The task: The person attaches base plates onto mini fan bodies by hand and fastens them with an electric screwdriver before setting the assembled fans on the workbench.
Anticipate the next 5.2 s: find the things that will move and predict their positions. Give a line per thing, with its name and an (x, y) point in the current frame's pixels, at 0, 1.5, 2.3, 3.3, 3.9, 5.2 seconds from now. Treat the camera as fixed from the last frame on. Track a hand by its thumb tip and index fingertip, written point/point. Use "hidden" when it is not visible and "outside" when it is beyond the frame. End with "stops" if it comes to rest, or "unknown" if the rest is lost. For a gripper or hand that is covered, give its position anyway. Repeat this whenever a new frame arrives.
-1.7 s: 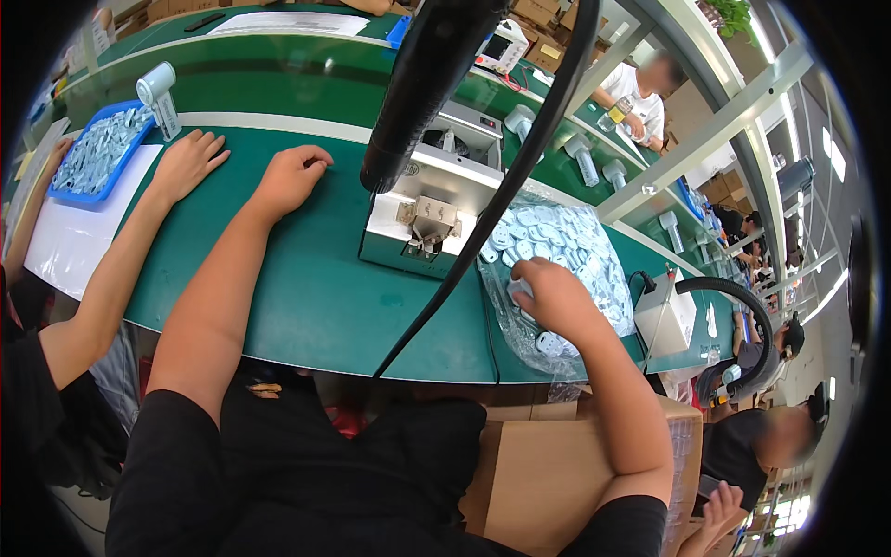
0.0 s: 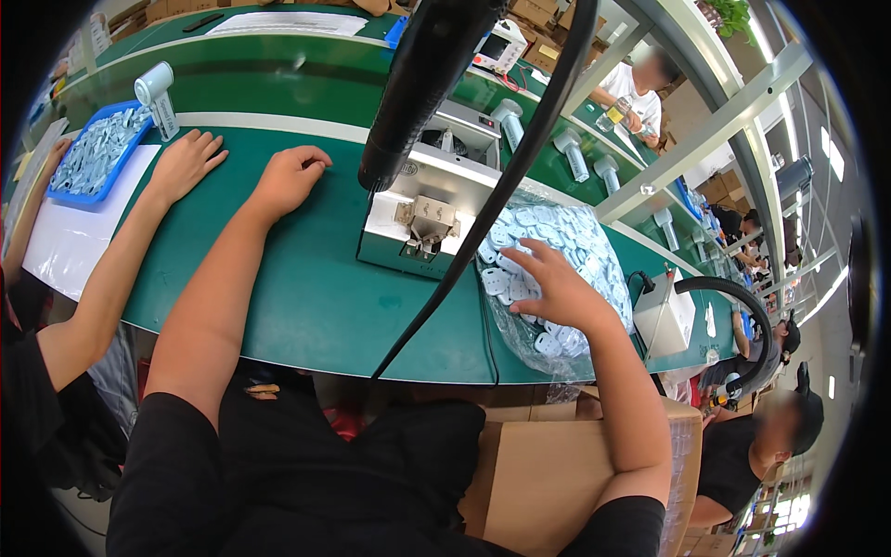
light blue mini fan body: (511, 125) (511, 125) (511, 125) (511, 125) (493, 103) (292, 299)
right hand: (519, 308)/(510, 258) (524, 272)/(524, 251) (181, 396)/(182, 357) (548, 319)/(560, 320) (561, 308)/(568, 309) (378, 381)/(378, 348)

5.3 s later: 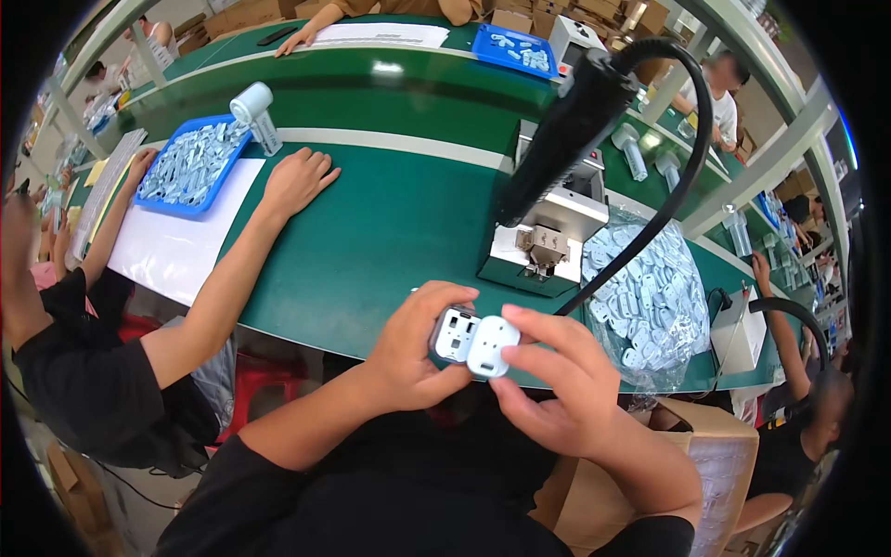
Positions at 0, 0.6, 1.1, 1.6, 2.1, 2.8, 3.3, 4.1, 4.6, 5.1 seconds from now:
black electric screwdriver: (565, 136) (565, 136) (565, 136) (581, 136) (648, 192) (664, 215) (691, 262) (671, 258) (662, 200) (628, 199)
light blue mini fan body: (451, 334) (430, 326) (437, 317) (443, 300) (457, 289) (483, 322) (488, 322) (498, 326) (476, 319) (476, 319)
light blue base plate: (491, 347) (448, 326) (455, 319) (457, 304) (468, 291) (503, 323) (509, 323) (521, 328) (493, 321) (492, 321)
left hand: (473, 353)/(470, 290) (457, 366)/(455, 288) (463, 361)/(458, 282) (451, 340)/(466, 275) (473, 316)/(478, 261) (511, 356)/(511, 297) (517, 355)/(516, 298) (524, 361)/(526, 300) (502, 360)/(501, 294) (501, 360)/(501, 294)
right hand: (501, 383)/(510, 359) (458, 355)/(461, 313) (450, 359)/(468, 324) (537, 152)/(562, 128) (628, 170)/(628, 157) (654, 195)/(654, 170) (751, 267)/(705, 178) (728, 290)/(699, 208) (647, 178)/(659, 159) (602, 183)/(613, 173)

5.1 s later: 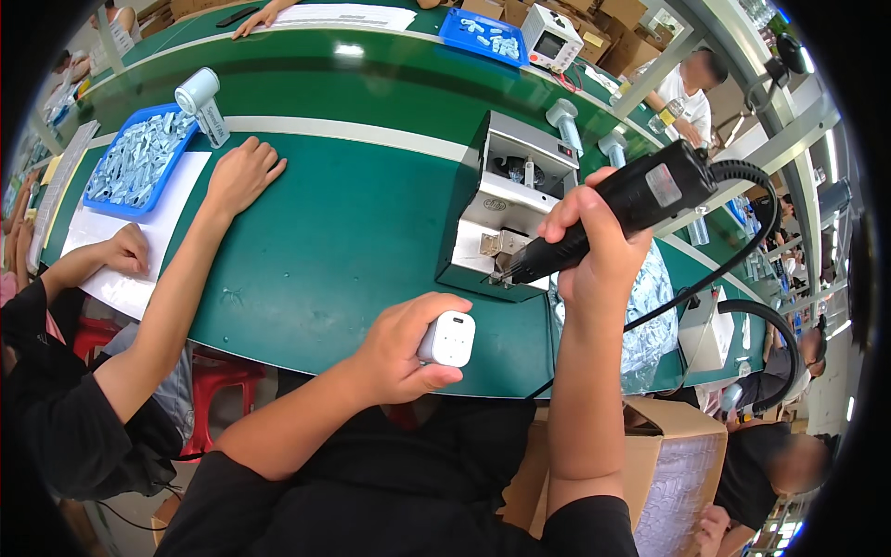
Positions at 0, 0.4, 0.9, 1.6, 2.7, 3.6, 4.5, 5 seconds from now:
black electric screwdriver: (613, 213) (624, 221) (646, 262) (682, 365) (666, 362) (628, 230) (571, 133) (571, 133)
light blue mini fan body: (436, 338) (436, 339) (445, 342) (448, 342) (447, 346) (285, 191) (297, 197) (297, 197)
light blue base plate: (452, 338) (455, 338) (466, 340) (479, 339) (483, 345) hidden hidden hidden
left hand: (464, 381)/(462, 307) (467, 381)/(463, 307) (476, 383)/(473, 307) (486, 385)/(483, 307) (487, 396)/(489, 315) (356, 196)/(341, 172) (396, 185)/(408, 179) (417, 221)/(413, 214)
right hand: (582, 191)/(594, 179) (593, 196)/(608, 175) (652, 239)/(638, 196) (751, 391)/(735, 279) (730, 401)/(723, 284) (505, 301)/(525, 251) (613, 295)/(610, 284) (567, 313)/(574, 299)

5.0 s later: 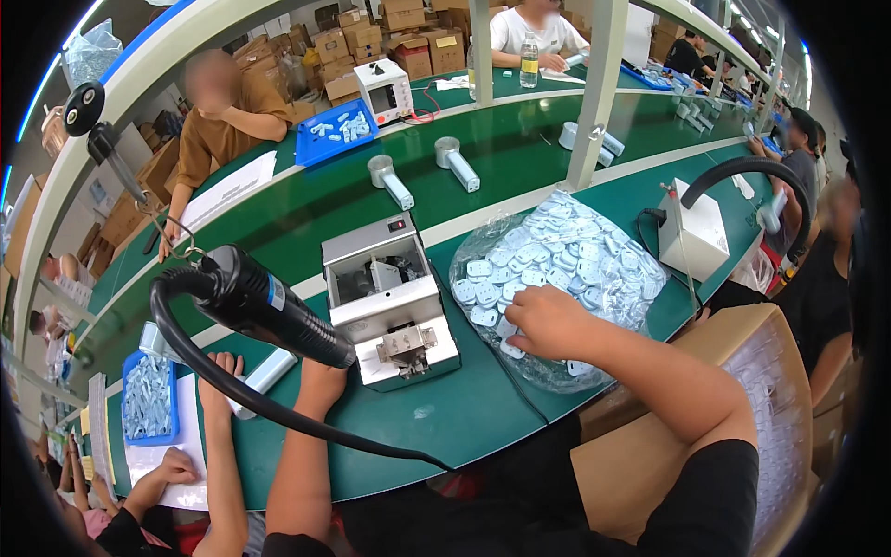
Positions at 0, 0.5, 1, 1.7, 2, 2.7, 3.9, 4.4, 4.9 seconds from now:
left hand: (349, 349)/(345, 345) (350, 354)/(350, 342) (350, 355)/(346, 344) (342, 361)/(343, 354) (365, 346)/(363, 338) (360, 347)/(361, 340) (359, 350)/(361, 342) (354, 350)/(352, 343) (356, 350)/(348, 348)
right hand: (516, 342)/(516, 325) (526, 343)/(513, 320) (526, 327)/(514, 312) (516, 364)/(505, 346) (544, 341)/(526, 326) (531, 346)/(509, 330) (525, 352)/(513, 340) (530, 349)/(525, 339) (530, 352)/(517, 338)

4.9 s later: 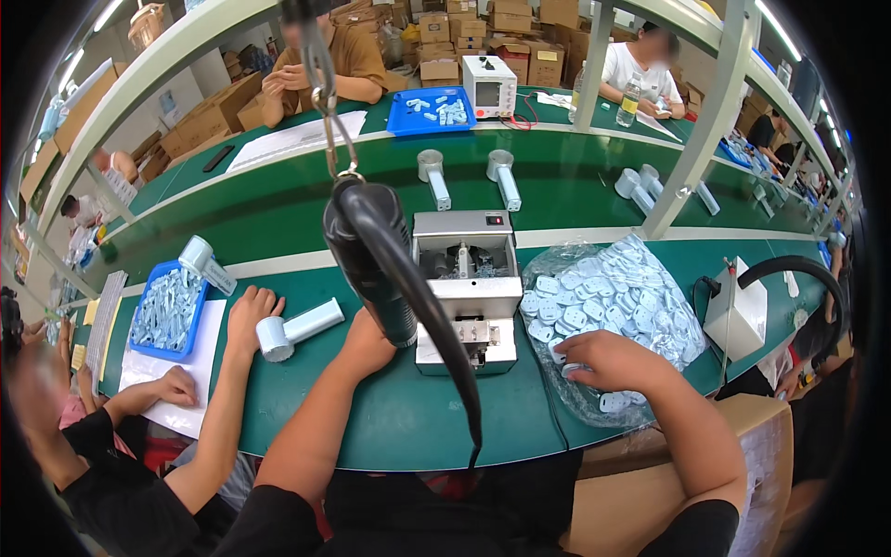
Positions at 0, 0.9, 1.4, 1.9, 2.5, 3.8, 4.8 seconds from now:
black electric screwdriver: (373, 262) (373, 262) (373, 262) (373, 262) (425, 254) (534, 286) (566, 400)
light blue mini fan body: (434, 178) (427, 177) (402, 260) (352, 449) (355, 458) (378, 437) (383, 440)
light blue base plate: hidden hidden (587, 314) (375, 476) (406, 447) (433, 426) (455, 422)
left hand: (409, 324)/(402, 320) (417, 202)/(440, 189) (282, 201)/(261, 194) (407, 440)/(375, 406) (420, 469)/(409, 421) (452, 457)/(434, 399) (469, 449)/(453, 395)
right hand: (575, 376)/(566, 359) (562, 354)/(565, 346) (580, 323)/(587, 309) (379, 473)/(373, 455) (410, 288)/(483, 211) (476, 292)/(492, 259) (491, 458)/(498, 340)

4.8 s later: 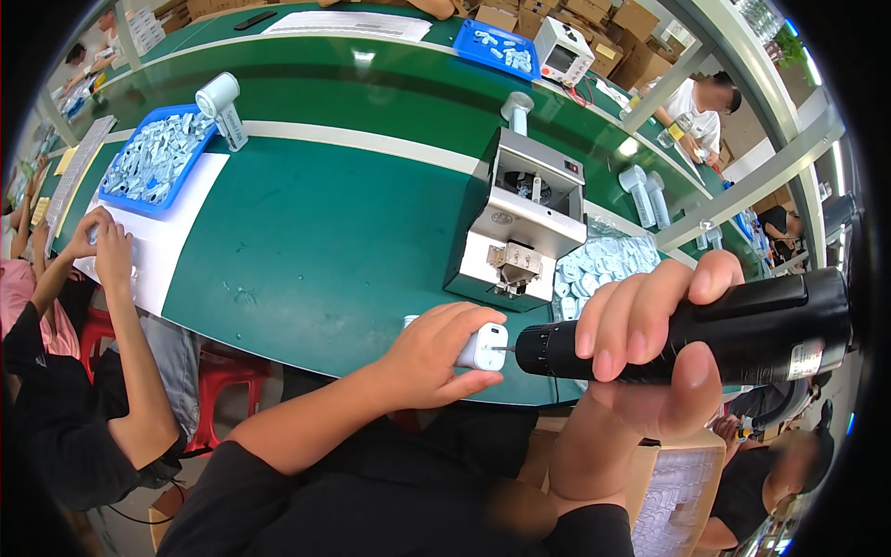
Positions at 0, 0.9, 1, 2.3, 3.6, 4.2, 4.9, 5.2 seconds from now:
black electric screwdriver: (689, 334) (615, 244) (614, 244) (681, 363) (648, 188) stops
light blue mini fan body: (469, 347) (461, 342) (461, 342) (474, 347) (270, 197) (270, 197) hidden hidden
light blue mini fan body: (517, 113) (517, 113) (517, 113) (517, 113) (517, 113) (469, 100) (342, 174) (406, 343)
left hand: (495, 379)/(497, 318) (492, 386)/(486, 316) (492, 386)/(487, 316) (501, 393)/(501, 319) (372, 176)/(377, 153) (465, 137)/(481, 126) (353, 139)/(342, 118) (434, 341)/(418, 310)
right hand: (704, 354)/(701, 261) (587, 229)/(604, 202) (588, 232)/(604, 204) (723, 413)/(723, 306) (504, 529)/(505, 531) (592, 326)/(589, 313) (580, 323)/(579, 305) (593, 330)/(595, 292)

